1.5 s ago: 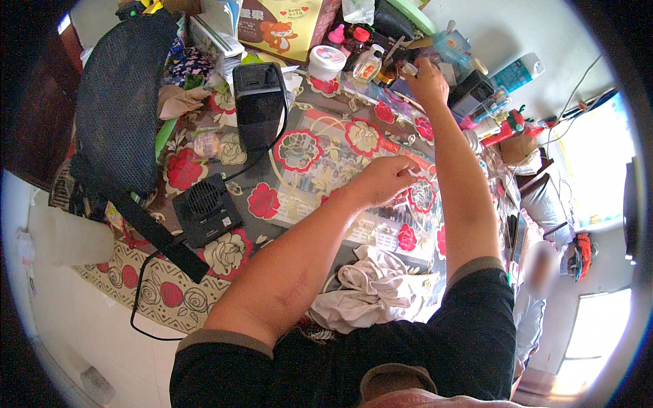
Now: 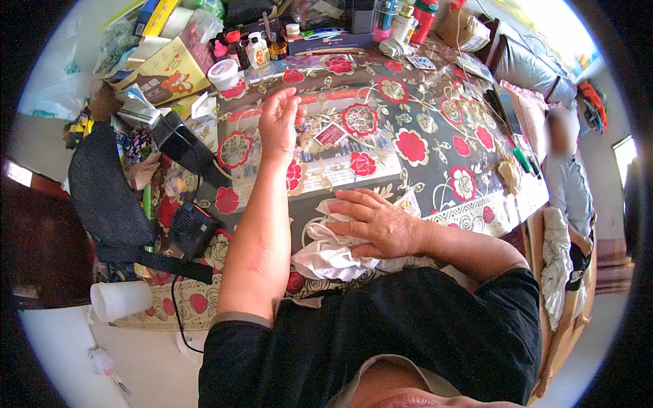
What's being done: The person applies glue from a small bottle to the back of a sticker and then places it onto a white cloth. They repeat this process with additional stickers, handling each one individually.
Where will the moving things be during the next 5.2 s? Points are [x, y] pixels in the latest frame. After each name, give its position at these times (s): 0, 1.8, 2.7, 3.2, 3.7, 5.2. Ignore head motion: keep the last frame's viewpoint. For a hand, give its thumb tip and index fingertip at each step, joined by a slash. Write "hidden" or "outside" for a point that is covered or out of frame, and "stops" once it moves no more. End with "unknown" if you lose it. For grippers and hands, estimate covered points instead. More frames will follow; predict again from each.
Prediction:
red and yellow sticker: [330, 135] [327, 122] [332, 124] [334, 125] [337, 129] [339, 130]
left hand: [295, 98]/[297, 92] [342, 132]/[339, 131] [335, 132]/[333, 130] [338, 134]/[336, 130] [341, 136]/[339, 132] [351, 137]/[346, 135]
right hand: [356, 251]/[333, 226] [346, 116]/[342, 117] [346, 132]/[350, 130] [347, 128]/[353, 130] [344, 135]/[346, 129] [349, 129]/[348, 127]

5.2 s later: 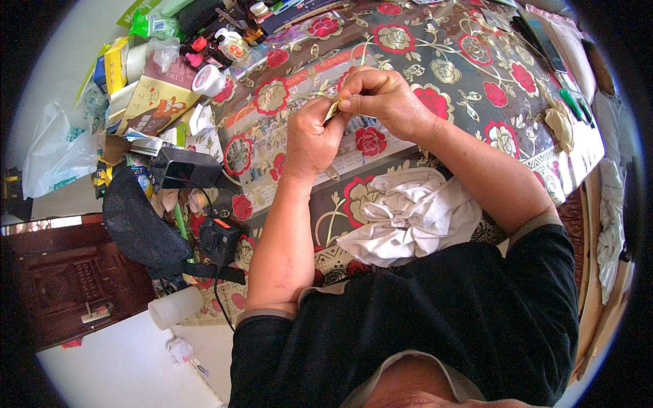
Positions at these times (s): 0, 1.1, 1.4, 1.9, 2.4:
red and yellow sticker: [334, 108] [339, 106] [339, 110] [336, 109] [349, 109]
left hand: [350, 112]/[345, 111] [344, 119]/[343, 112] [337, 116]/[342, 108] [348, 116]/[349, 112] [350, 117]/[350, 111]
right hand: [343, 106]/[341, 104] [338, 118]/[336, 108] [340, 118]/[338, 110] [337, 108]/[337, 105] [341, 90]/[341, 88]

